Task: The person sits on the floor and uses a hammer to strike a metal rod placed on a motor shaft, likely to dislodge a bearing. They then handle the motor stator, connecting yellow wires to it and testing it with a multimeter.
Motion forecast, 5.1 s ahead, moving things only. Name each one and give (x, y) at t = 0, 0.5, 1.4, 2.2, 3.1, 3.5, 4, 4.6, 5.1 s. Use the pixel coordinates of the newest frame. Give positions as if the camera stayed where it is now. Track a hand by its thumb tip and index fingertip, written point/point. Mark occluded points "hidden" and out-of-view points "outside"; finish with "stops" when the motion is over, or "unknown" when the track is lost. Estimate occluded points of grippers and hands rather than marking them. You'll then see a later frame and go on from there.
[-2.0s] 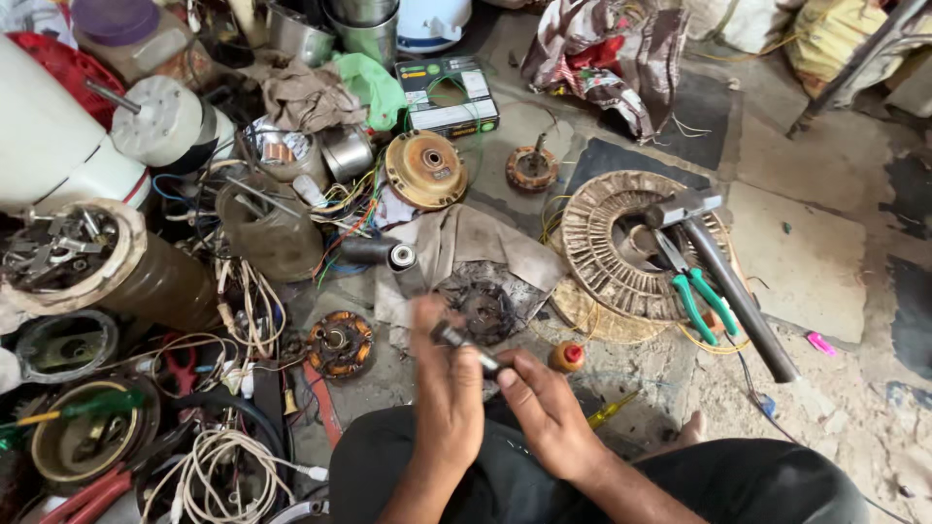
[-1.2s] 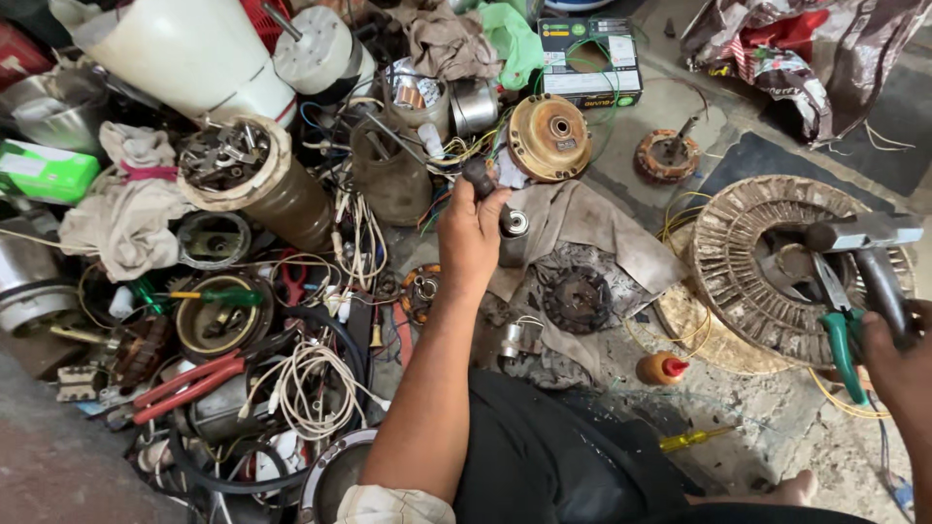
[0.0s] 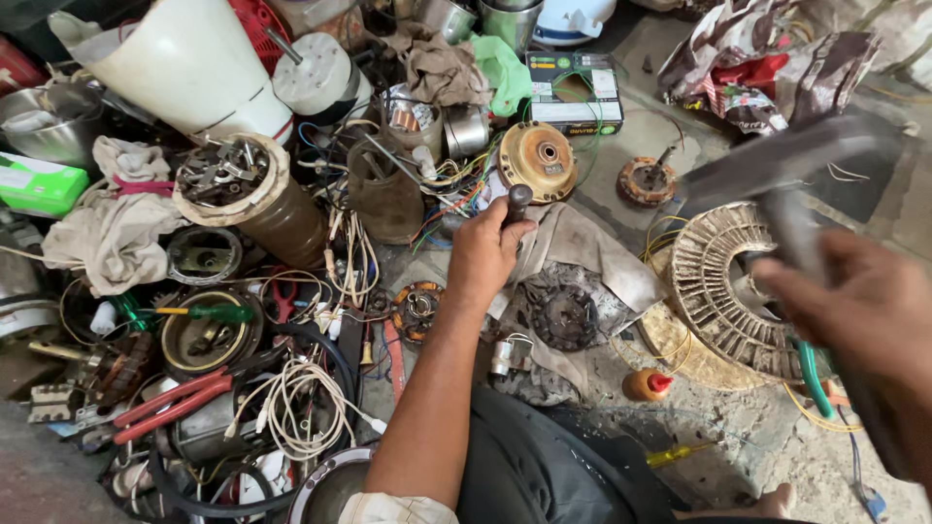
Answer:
steel hammer: (798, 233) (591, 205) (682, 157) (671, 175) (800, 302) (807, 322) (821, 339) stops
thick-headed metal punch: (517, 204) (512, 209) (487, 202) (493, 206) (491, 227) (502, 230) (459, 228) (426, 239) (416, 208)
long steel pipe: (508, 259) (508, 259) (508, 259) (508, 259) (508, 259) (533, 255) (567, 248) (646, 245) (562, 247)
small ball bearing: (513, 242) (513, 242) (513, 242) (513, 242) (513, 242) (502, 242) (490, 242) (478, 242) (446, 208)
left hand: (533, 222)/(515, 209) (521, 228)/(512, 207) (509, 214)/(496, 205) (519, 221)/(490, 204) (523, 242)/(480, 222) (526, 244)/(489, 229) (493, 221)/(491, 243) (444, 219)/(456, 235) (463, 198)/(440, 192)
right hand: (762, 275)/(784, 269) (600, 238)/(625, 189) (668, 210)/(696, 160) (659, 226)/(682, 182) (792, 342)/(829, 305) (807, 365)/(844, 340) (633, 320)/(670, 259) (640, 248)/(686, 220) (538, 253)/(559, 222)

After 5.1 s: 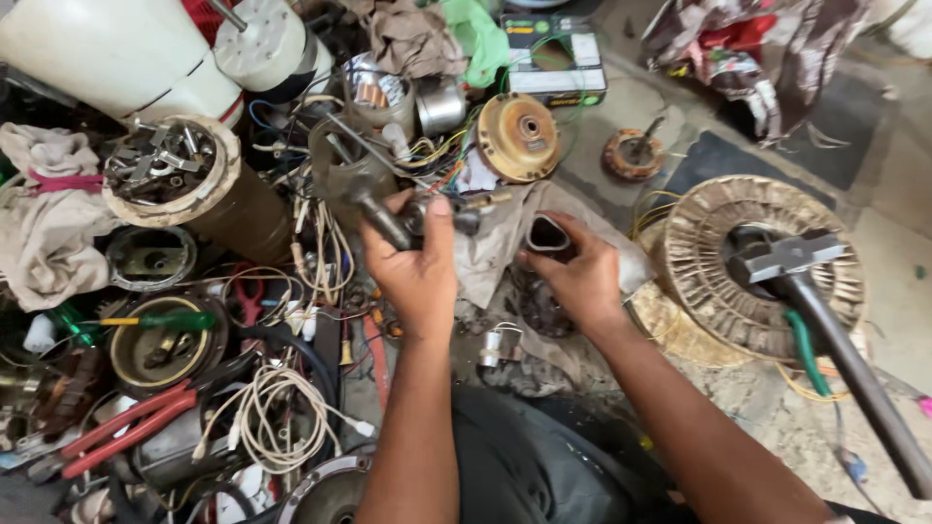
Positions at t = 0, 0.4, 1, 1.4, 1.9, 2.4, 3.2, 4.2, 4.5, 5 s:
steel hammer: (824, 320) (824, 320) (824, 320) (824, 320) (824, 320) (824, 320) (801, 301) (815, 235) (735, 224) (752, 153)
thick-headed metal punch: (384, 220) (434, 201) (491, 223) (443, 190) (464, 207) (477, 210) (489, 206) (496, 205) stops
long steel pipe: (548, 245) (494, 247) (514, 263) (494, 258) (497, 260) (502, 259) (484, 260) stops
small ball bearing: (419, 215) (453, 218) (485, 237) (500, 246) (499, 245) (503, 242) (491, 245) stops
thin motor shaft: (473, 202) (478, 229) hidden hidden hidden hidden hidden hidden hidden hidden
left hand: (438, 204)/(410, 199) (477, 209)/(443, 203) (522, 236)/(489, 223) (442, 205)/(452, 205) (488, 213)/(471, 207) (506, 221)/(488, 206) (517, 220)/(489, 205) (519, 227)/(488, 208) stops
right hand: (522, 254)/(542, 217) (484, 263)/(489, 236) (510, 270)/(515, 240) (502, 279)/(516, 223) (495, 265)/(506, 231) (504, 263)/(512, 233) (808, 323)/(854, 300) (795, 261)/(802, 257) (717, 253)/(715, 244) (729, 188)/(707, 188)

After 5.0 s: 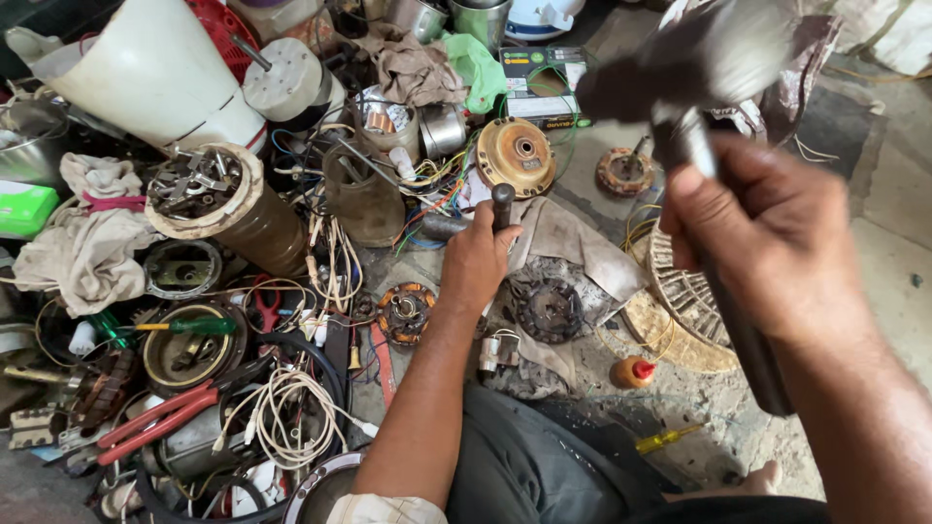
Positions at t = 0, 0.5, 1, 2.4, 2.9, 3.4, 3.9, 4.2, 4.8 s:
steel hammer: (695, 153) (648, 118) (637, 185) (629, 117) (683, 209) (775, 288) (750, 281) (742, 272) (741, 276)
thick-headed metal punch: (501, 207) (503, 208) (469, 208) (510, 211) (486, 211) (454, 213) (334, 214) (248, 156) hidden
left hand: (521, 225)/(492, 207) (519, 230)/(493, 206) (494, 220)/(467, 207) (527, 230)/(502, 210) (507, 224)/(483, 212) (478, 222)/(461, 210) (367, 209)/(363, 202) (275, 159)/(252, 148) (339, 180)/(331, 152)
right hand: (677, 183)/(667, 185) (639, 144)/(636, 172) (621, 184)/(624, 207) (615, 137)/(623, 167) (670, 233)/(680, 236) (766, 309)/(797, 297) (744, 300)/(767, 282) (735, 281)/(759, 264) (736, 282)/(757, 269)

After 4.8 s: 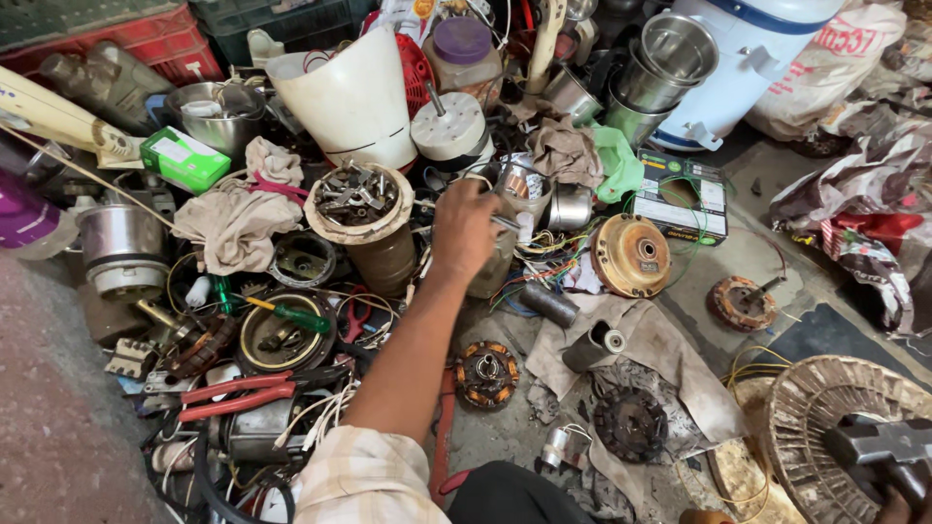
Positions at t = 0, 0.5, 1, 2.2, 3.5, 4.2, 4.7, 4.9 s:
steel hammer: (893, 463) (892, 460) (890, 461) outside outside (819, 298) (779, 308) outside
bolt-like metal punch: hidden hidden hidden (638, 290) (669, 313) (667, 309) (663, 314) (664, 316)
left hand: (499, 231)/(503, 206) (497, 198)/(480, 207) (512, 203)/(503, 187) (667, 302)/(656, 286) (696, 318)/(683, 308) (684, 313)/(676, 320) (682, 316)/(673, 323) (680, 316)/(668, 326)
right hand: (881, 466)/(912, 462) (874, 473)/(902, 470) (891, 489)/outside (920, 500)/outside outside (810, 330)/(822, 320) (775, 333)/(798, 318) outside

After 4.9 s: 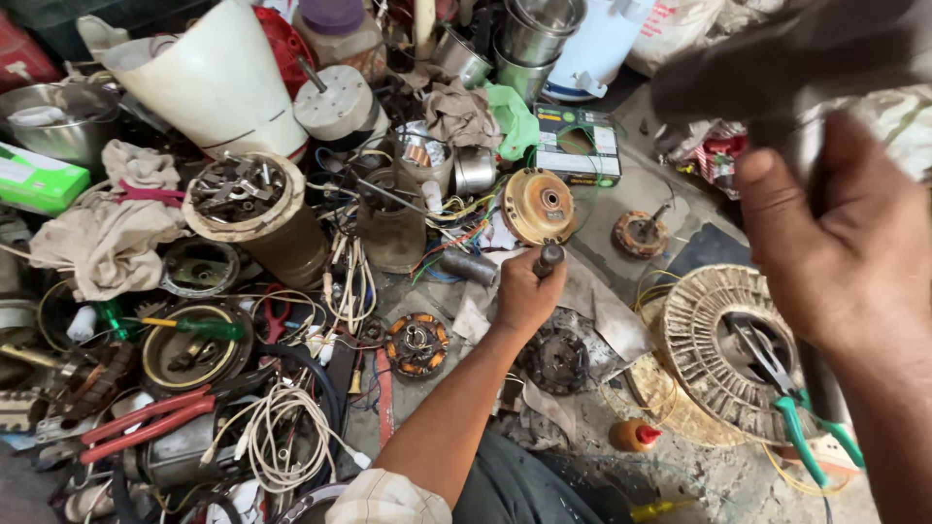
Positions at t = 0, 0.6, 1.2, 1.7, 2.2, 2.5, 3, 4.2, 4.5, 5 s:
steel hammer: (789, 138) (604, 249) (718, 169) (689, 190) (602, 254) (713, 165) (610, 246) (761, 205) (774, 346) (785, 377)
bolt-like metal punch: (548, 261) (538, 271) (543, 263) (543, 263) (537, 269) (536, 262) (537, 266) (488, 242) (511, 271) (534, 301)
left hand: (561, 258)/(553, 269) (559, 265)/(554, 268) (558, 265)/(552, 269) (557, 263)/(549, 268) (553, 265)/(546, 266) (549, 263)/(542, 268) (548, 263)/(540, 268) (509, 231)/(511, 245) (527, 267)/(511, 259) (547, 307)/(520, 261)
right hand: (721, 189)/(738, 192) (602, 265)/(625, 232) (679, 220)/(695, 214) (647, 235)/(665, 211) (608, 261)/(625, 239) (644, 223)/(670, 199) (620, 250)/(644, 228) (721, 248)/(747, 244) (761, 366)/(792, 350) (775, 389)/(805, 372)

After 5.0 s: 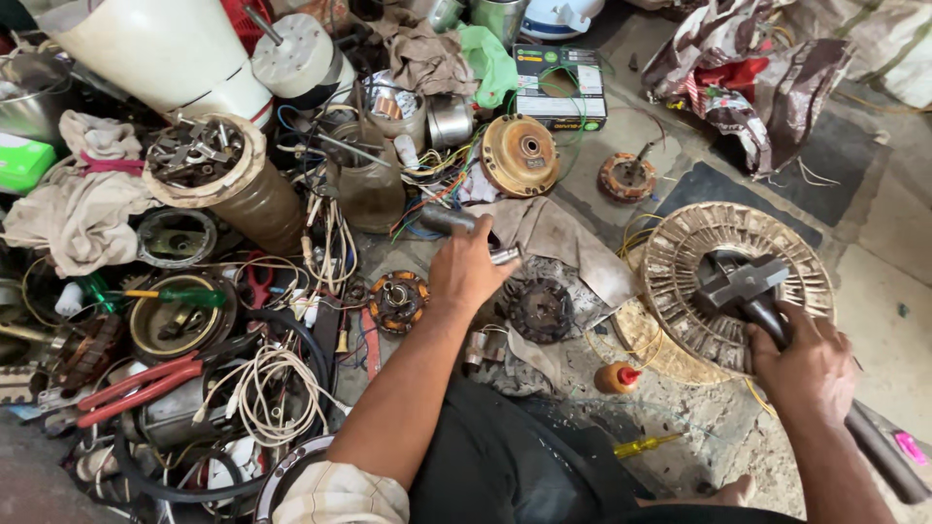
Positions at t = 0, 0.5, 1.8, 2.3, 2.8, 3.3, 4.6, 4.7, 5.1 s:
steel hammer: (766, 317) (781, 337) stops
bolt-like metal punch: (504, 256) (384, 225) (467, 186) (552, 207) (587, 255) (494, 205) (473, 192) (466, 190) (442, 189)
long steel pipe: (491, 242) (480, 222) (476, 242) stops
small ball bearing: hidden hidden hidden (576, 218) (649, 210) (627, 236) hidden hidden hidden
thin motor shaft: hidden hidden (539, 261) (539, 261) (539, 261) (539, 261) (539, 259) (537, 258) (579, 258)
left hand: (517, 261)/(487, 216) (412, 209)/(430, 206) (492, 182)/(499, 180) (579, 221)/(581, 206) (602, 262)/(607, 234) (512, 209)/(506, 194) (499, 195)/(482, 185) (492, 193)/(474, 184) (488, 204)/(474, 191)
right hand: (753, 330)/(784, 310) (594, 293)/(628, 249) (508, 308)/(502, 294) (600, 227)/(600, 208) (646, 209)/(661, 196) (628, 229)/(627, 226) (565, 280)/(573, 267) (566, 278)/(574, 269) (613, 268)/(621, 267)

